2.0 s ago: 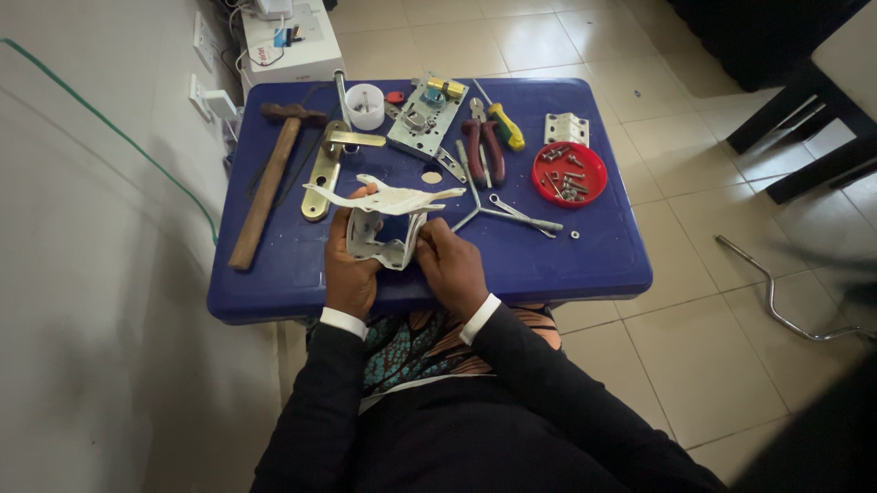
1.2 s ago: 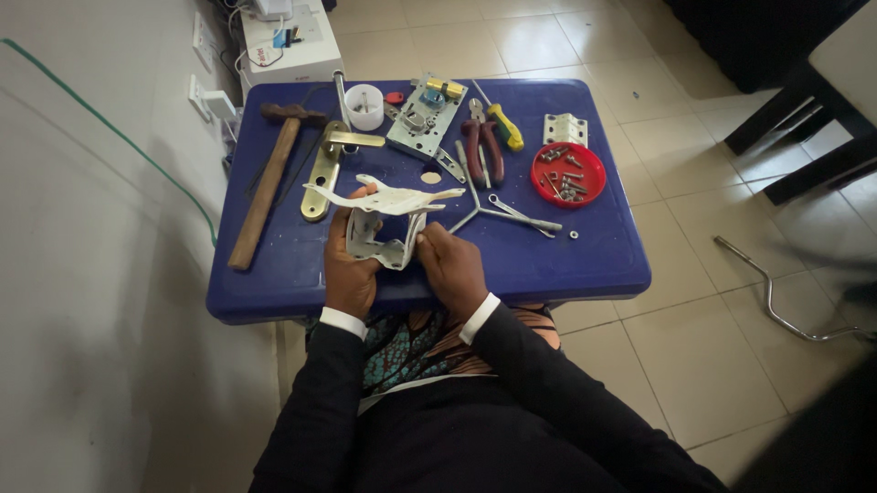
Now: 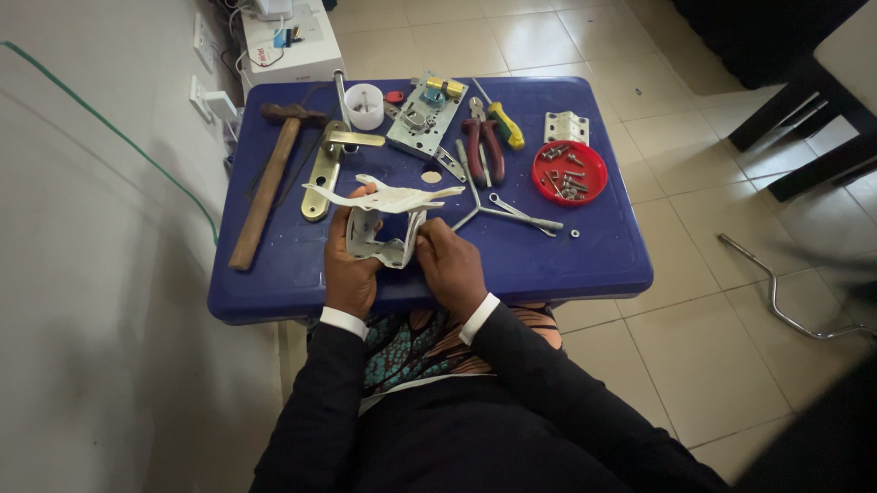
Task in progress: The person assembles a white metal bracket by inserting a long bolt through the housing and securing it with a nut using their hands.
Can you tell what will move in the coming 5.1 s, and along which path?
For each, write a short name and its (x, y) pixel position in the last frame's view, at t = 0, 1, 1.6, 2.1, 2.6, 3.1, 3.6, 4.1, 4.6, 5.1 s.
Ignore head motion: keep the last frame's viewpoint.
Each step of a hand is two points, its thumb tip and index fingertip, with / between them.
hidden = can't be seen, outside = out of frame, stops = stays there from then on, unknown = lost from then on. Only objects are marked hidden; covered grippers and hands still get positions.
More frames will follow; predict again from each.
left hand: (398, 248)/(364, 193) (399, 247)/(366, 192) (398, 247)/(364, 193) (394, 245)/(362, 193) (399, 247)/(363, 192) (398, 247)/(362, 192) (397, 247)/(366, 194) (390, 243)/(354, 191) stops
right hand: (418, 236)/(423, 235) (419, 236)/(422, 240) (419, 237)/(422, 234) (419, 236)/(422, 237) (420, 235)/(421, 236) (419, 237)/(422, 238) (419, 237)/(424, 236) (415, 234)/(425, 230) (423, 236)/(431, 213) (436, 234)/(418, 221)

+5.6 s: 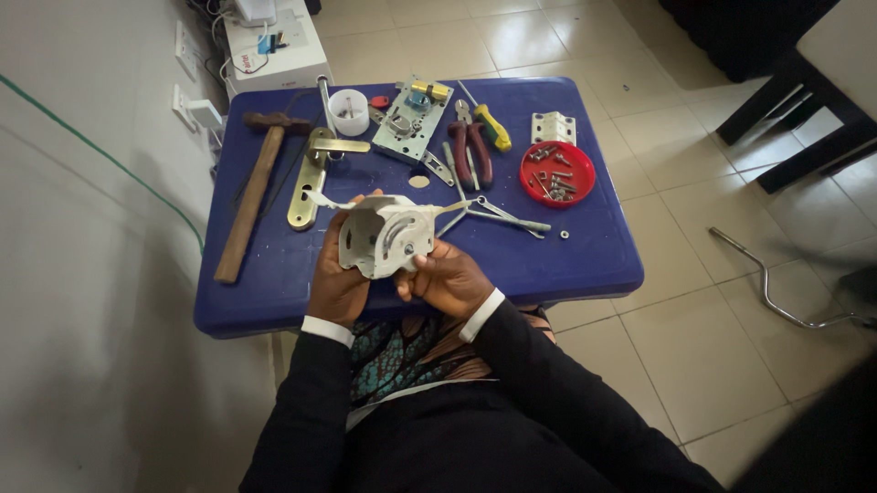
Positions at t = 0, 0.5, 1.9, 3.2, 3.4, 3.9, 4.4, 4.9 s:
white metal bracket: (385, 233) (383, 232) (363, 216) (374, 217) stops
left hand: (378, 267)/(357, 203) (383, 263)/(358, 202) (365, 238)/(346, 207) (358, 234)/(346, 203) (359, 235)/(346, 204) (362, 237)/(346, 204) (364, 241)/(345, 204) (356, 238)/(342, 205)
right hand: (420, 254)/(401, 249) (418, 255)/(400, 245) (400, 245)/(411, 222) (406, 240)/(406, 239) (406, 243)/(403, 248) (408, 240)/(409, 253) (411, 240)/(408, 247) (409, 239)/(409, 255)

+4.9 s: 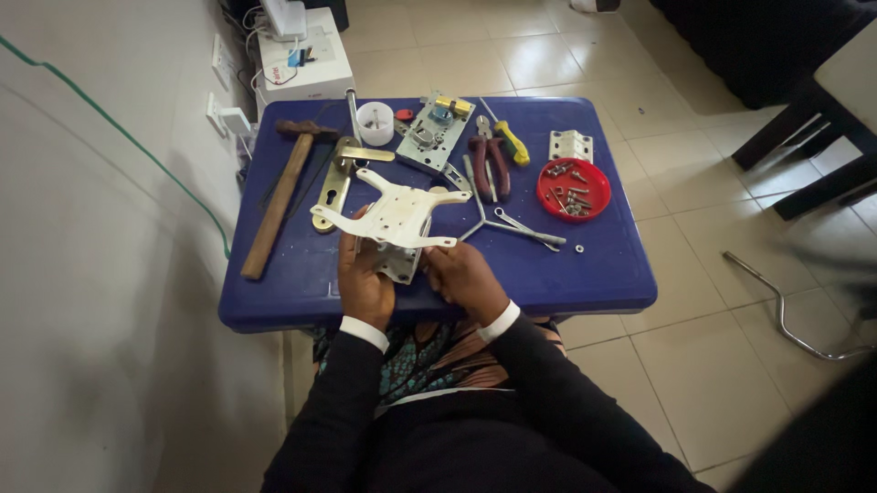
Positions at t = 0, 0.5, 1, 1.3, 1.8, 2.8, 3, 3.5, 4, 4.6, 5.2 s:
left hand: (378, 242)/(366, 210) (380, 239)/(366, 211) (369, 236)/(366, 213) (355, 237)/(358, 216) (354, 237)/(356, 216) (362, 233)/(359, 213) stops
right hand: (428, 245)/(427, 261) (426, 248)/(423, 261) (426, 253)/(423, 259) (422, 256)/(427, 253) (417, 248)/(417, 244) (418, 246)/(419, 244) (420, 245)/(417, 238) (422, 248)/(425, 242) (421, 253)/(421, 255) (423, 247)/(423, 261) (425, 243)/(425, 267)

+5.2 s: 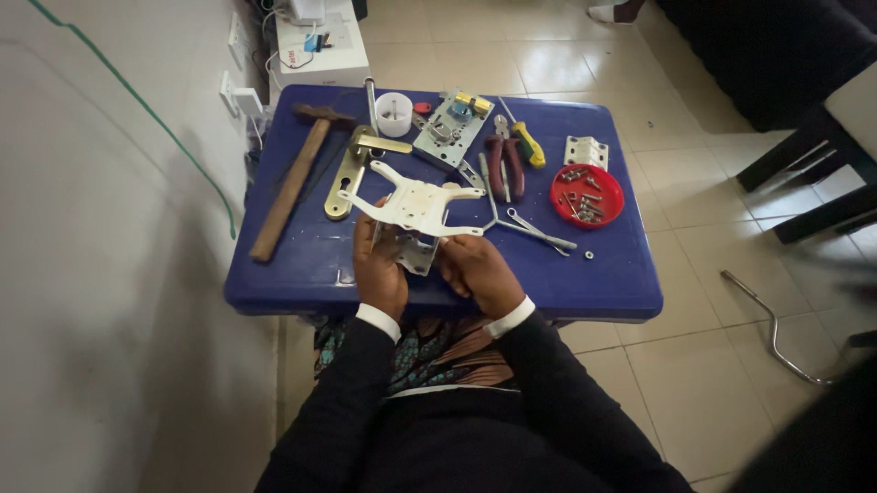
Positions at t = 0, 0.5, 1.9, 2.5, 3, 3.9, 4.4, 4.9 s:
white metal bracket: (415, 218) (413, 217) (418, 215) (419, 213) (415, 211) (367, 194) (358, 189) (441, 185)
left hand: (386, 220)/(388, 203) (386, 225)/(379, 203) (401, 225)/(388, 199) (397, 226)/(386, 202) (393, 224)/(385, 202) (338, 219)/(346, 191) (327, 212)/(334, 192) (414, 203)/(410, 178)
right hand: (444, 237)/(442, 261) (435, 255)/(435, 235) (439, 256)/(431, 240) (437, 250)/(433, 238) (438, 251)/(432, 236) (440, 225)/(434, 211) (417, 206)/(413, 200) (531, 229)/(527, 219)

